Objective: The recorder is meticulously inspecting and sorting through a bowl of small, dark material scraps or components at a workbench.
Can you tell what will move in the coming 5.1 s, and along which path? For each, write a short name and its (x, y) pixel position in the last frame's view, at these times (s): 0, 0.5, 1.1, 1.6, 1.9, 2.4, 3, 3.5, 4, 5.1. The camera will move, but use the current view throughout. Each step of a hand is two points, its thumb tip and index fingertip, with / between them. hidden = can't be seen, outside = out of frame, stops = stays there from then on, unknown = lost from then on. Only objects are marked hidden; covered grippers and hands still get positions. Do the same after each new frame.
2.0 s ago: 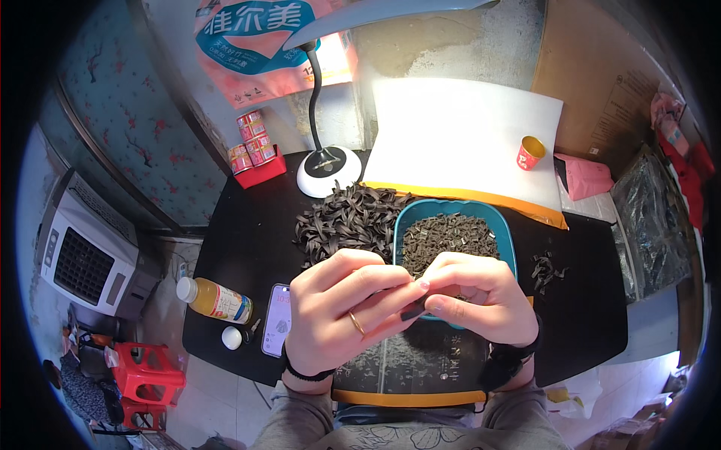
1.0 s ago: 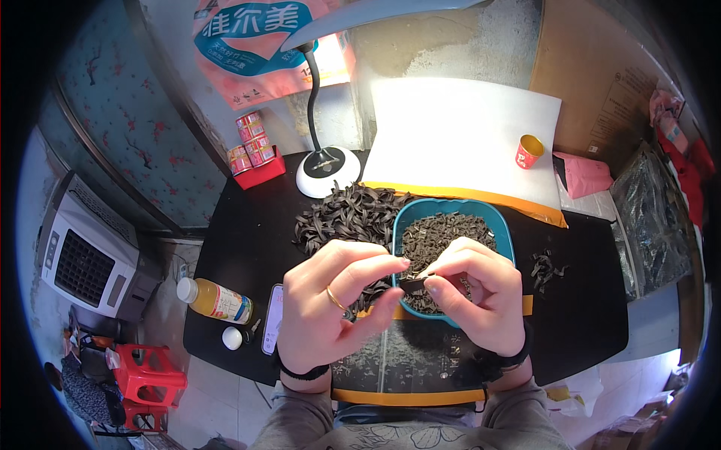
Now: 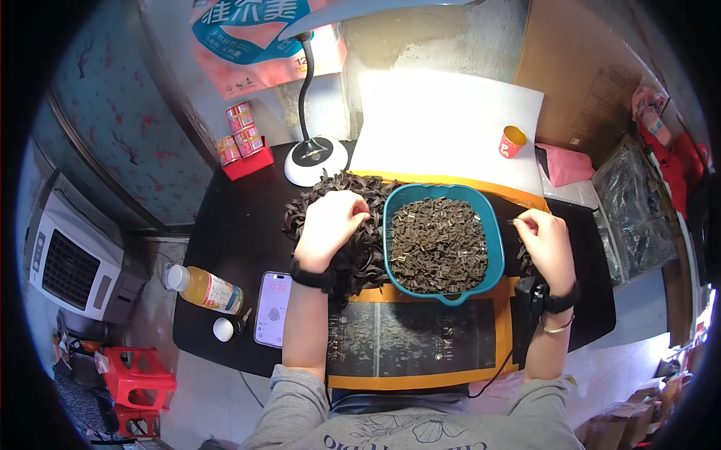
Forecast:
dark fabric strap: hidden hidden hidden hidden (326, 175) (394, 199) (409, 223) (426, 252) (430, 259) (436, 250)
small dark buckle piece: hidden hidden hidden (450, 246) (453, 235) (455, 202) (455, 232) (448, 250) (441, 259) (427, 256)
left hand: (365, 218)/(362, 212) (359, 219)/(361, 217) (365, 227)/(363, 220) (362, 214)/(357, 210) (360, 192)/(359, 187) (388, 200)/(394, 188) (409, 249)/(413, 226) (422, 276)/(427, 254) (423, 283)/(431, 265) (416, 279)/(423, 271)
right hand: (519, 225)/(521, 225) (478, 236)/(479, 226) (429, 271)/(434, 266) (450, 251)/(452, 247) (456, 244)/(456, 235) (456, 211)/(447, 192) (460, 241)/(455, 223) (441, 274)/(447, 233) (435, 284)/(441, 246) (431, 272)/(453, 224)

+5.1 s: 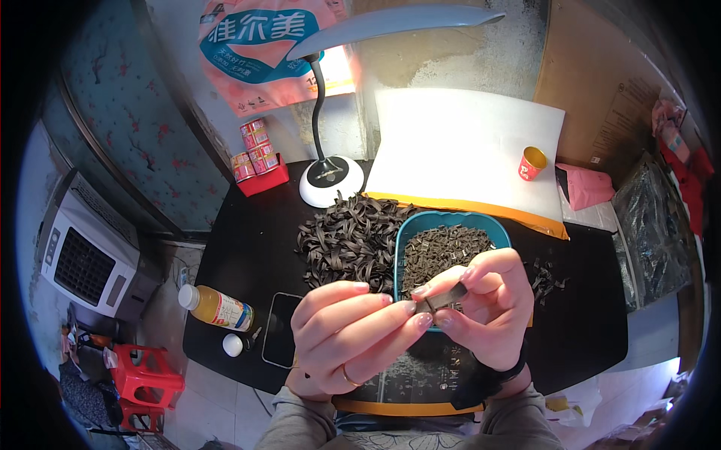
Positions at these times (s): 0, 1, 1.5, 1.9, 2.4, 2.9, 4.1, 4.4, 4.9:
dark fabric strap: (440, 299) (415, 331) (410, 329) (408, 322) (414, 307) (418, 324) (416, 303) (412, 305) (399, 308)
small dark buckle piece: (430, 305) (416, 330) (415, 329) (412, 321) (419, 301) hidden hidden hidden (417, 304)
left hand: (419, 325)/(424, 322) (403, 352)/(408, 336) (405, 343)/(395, 334) (401, 328)/(399, 317) (403, 317)/(399, 303) (418, 334)/(423, 310) (399, 309)/(399, 292) (398, 310)/(395, 291) (404, 312)/(405, 292)
right hand: (434, 320)/(459, 275) (418, 350)/(455, 301) (411, 346)/(444, 322) (419, 334)/(430, 310) (426, 316)/(431, 293) (430, 327)/(438, 307) (441, 317)/(440, 307) (426, 304)/(411, 288) (426, 304)/(400, 304)

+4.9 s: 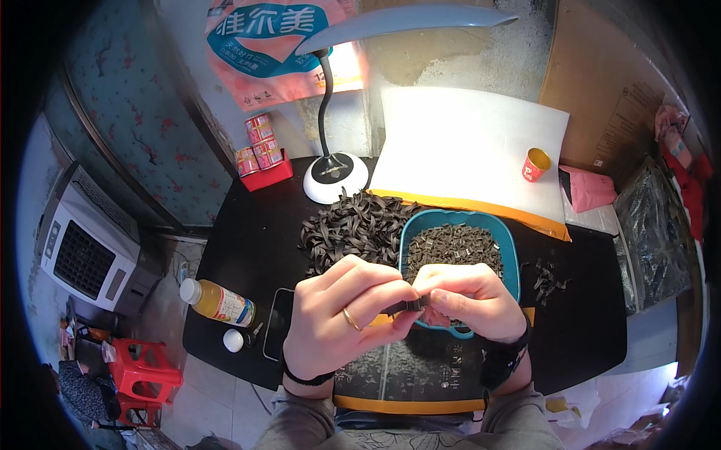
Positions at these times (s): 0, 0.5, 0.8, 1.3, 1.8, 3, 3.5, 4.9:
dark fabric strap: (406, 306) (406, 316) (404, 303) (414, 296) (446, 268) hidden hidden hidden
small dark buckle piece: (424, 301) (423, 297) (423, 294) (422, 289) (454, 264) hidden hidden hidden
dark fabric strap: hidden hidden hidden hidden hidden hidden (421, 251) (438, 303)
small dark buckle piece: hidden hidden hidden hidden hidden hidden (488, 277) (462, 307)
left hand: (410, 310)/(412, 289) (414, 314)/(413, 292) (409, 306)/(411, 283) (399, 300)/(404, 283) (411, 264)/(406, 260) (383, 226)/(385, 219) (405, 257)/(412, 245) (431, 315)/(442, 310)
right hand: (433, 301)/(406, 301) (417, 313)/(403, 304) (413, 299)/(412, 289) (423, 296)/(425, 291) (462, 267)/(464, 265) (456, 295)/(461, 292) (481, 282)/(479, 268) (449, 329)/(461, 294)

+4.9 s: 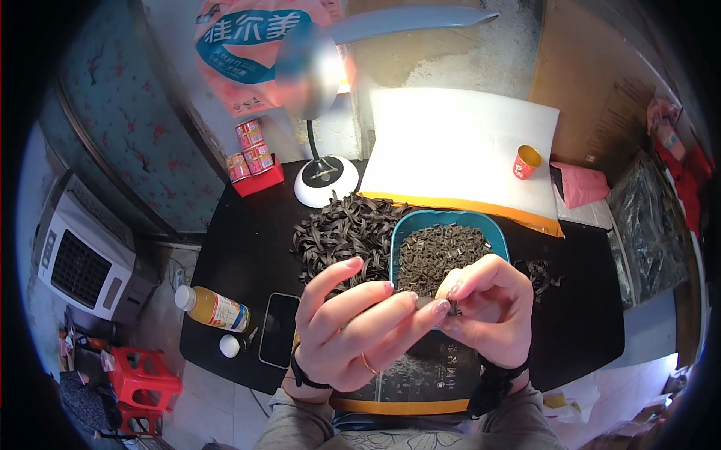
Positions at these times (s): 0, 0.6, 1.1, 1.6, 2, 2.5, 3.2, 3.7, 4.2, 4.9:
dark fabric strap: (429, 304) (427, 278) (426, 267) (477, 195) (483, 223) (442, 258) (426, 330) (426, 323) (418, 332) (413, 296)
small dark buckle piece: (453, 307) (438, 280) (432, 268) (493, 209) (513, 229) (475, 262) (442, 318) (449, 319) (422, 328) (419, 306)
left hand: (422, 315)/(433, 310) (413, 284)/(413, 271) (409, 279)/(410, 268) (479, 368)/(475, 317) (477, 353)/(479, 317) (455, 354)/(457, 304) (402, 348)/(412, 333) (397, 320)/(424, 307) (413, 344)/(422, 332) (414, 323)/(404, 312)
right hand: (441, 329)/(451, 294) (431, 299)/(438, 265) (428, 282)/(431, 253) (483, 222)/(497, 207) (504, 248)/(515, 217) (465, 282)/(474, 245) (432, 346)/(432, 304) (443, 340)/(448, 306) (421, 341)/(420, 315) (428, 314)/(428, 297)

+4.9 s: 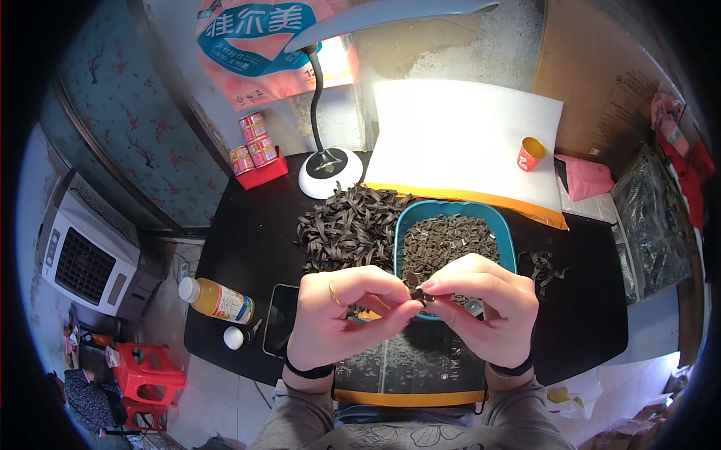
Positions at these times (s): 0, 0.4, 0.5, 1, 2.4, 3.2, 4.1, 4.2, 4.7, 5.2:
dark fabric strap: (413, 285) (403, 278) (408, 276) (420, 322) (410, 304) (426, 276) (494, 242) (530, 236) hidden hidden
small dark buckle piece: (420, 295) hidden hidden hidden hidden (439, 273) hidden hidden hidden hidden
left hand: (415, 312)/(405, 301) (407, 299)/(403, 290) (408, 297)/(405, 287) (411, 321)/(422, 300) (411, 307)/(411, 284) (421, 290)/(416, 271) (372, 242)/(370, 232) (360, 233)/(355, 226) (369, 245)/(363, 237) (377, 215)/(378, 209)
right hand: (429, 302)/(428, 285) (424, 300)/(419, 284) (430, 301)/(421, 285) (435, 311)/(443, 277) (424, 305)/(412, 291) (436, 285)/(437, 271) (506, 249)/(506, 247) (536, 242)/(538, 242) (476, 280)/(479, 266) (472, 277)/(469, 269)

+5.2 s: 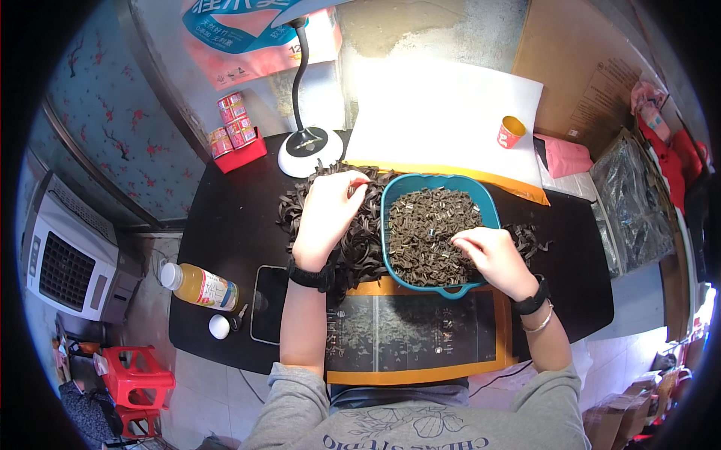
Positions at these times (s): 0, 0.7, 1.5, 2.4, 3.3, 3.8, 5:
dark fabric strap: hidden (429, 250) (438, 266) (442, 269) (435, 278) (432, 260) (428, 275)
small dark buckle piece: (453, 241) (448, 250) (454, 261) (459, 263) (445, 263) (438, 262) (441, 269)
left hand: (363, 188)/(363, 183) (421, 246)/(423, 244) (427, 271)/(425, 269) (426, 272)/(411, 243) (431, 274)/(439, 260) (416, 270)/(414, 262) (426, 277)/(438, 249)
right hand: (460, 247)/(456, 240) (447, 267)/(452, 240) (439, 281)/(444, 249) (447, 286)/(451, 248) (431, 285)/(435, 253) (433, 274)/(441, 246) (439, 267)/(437, 252)

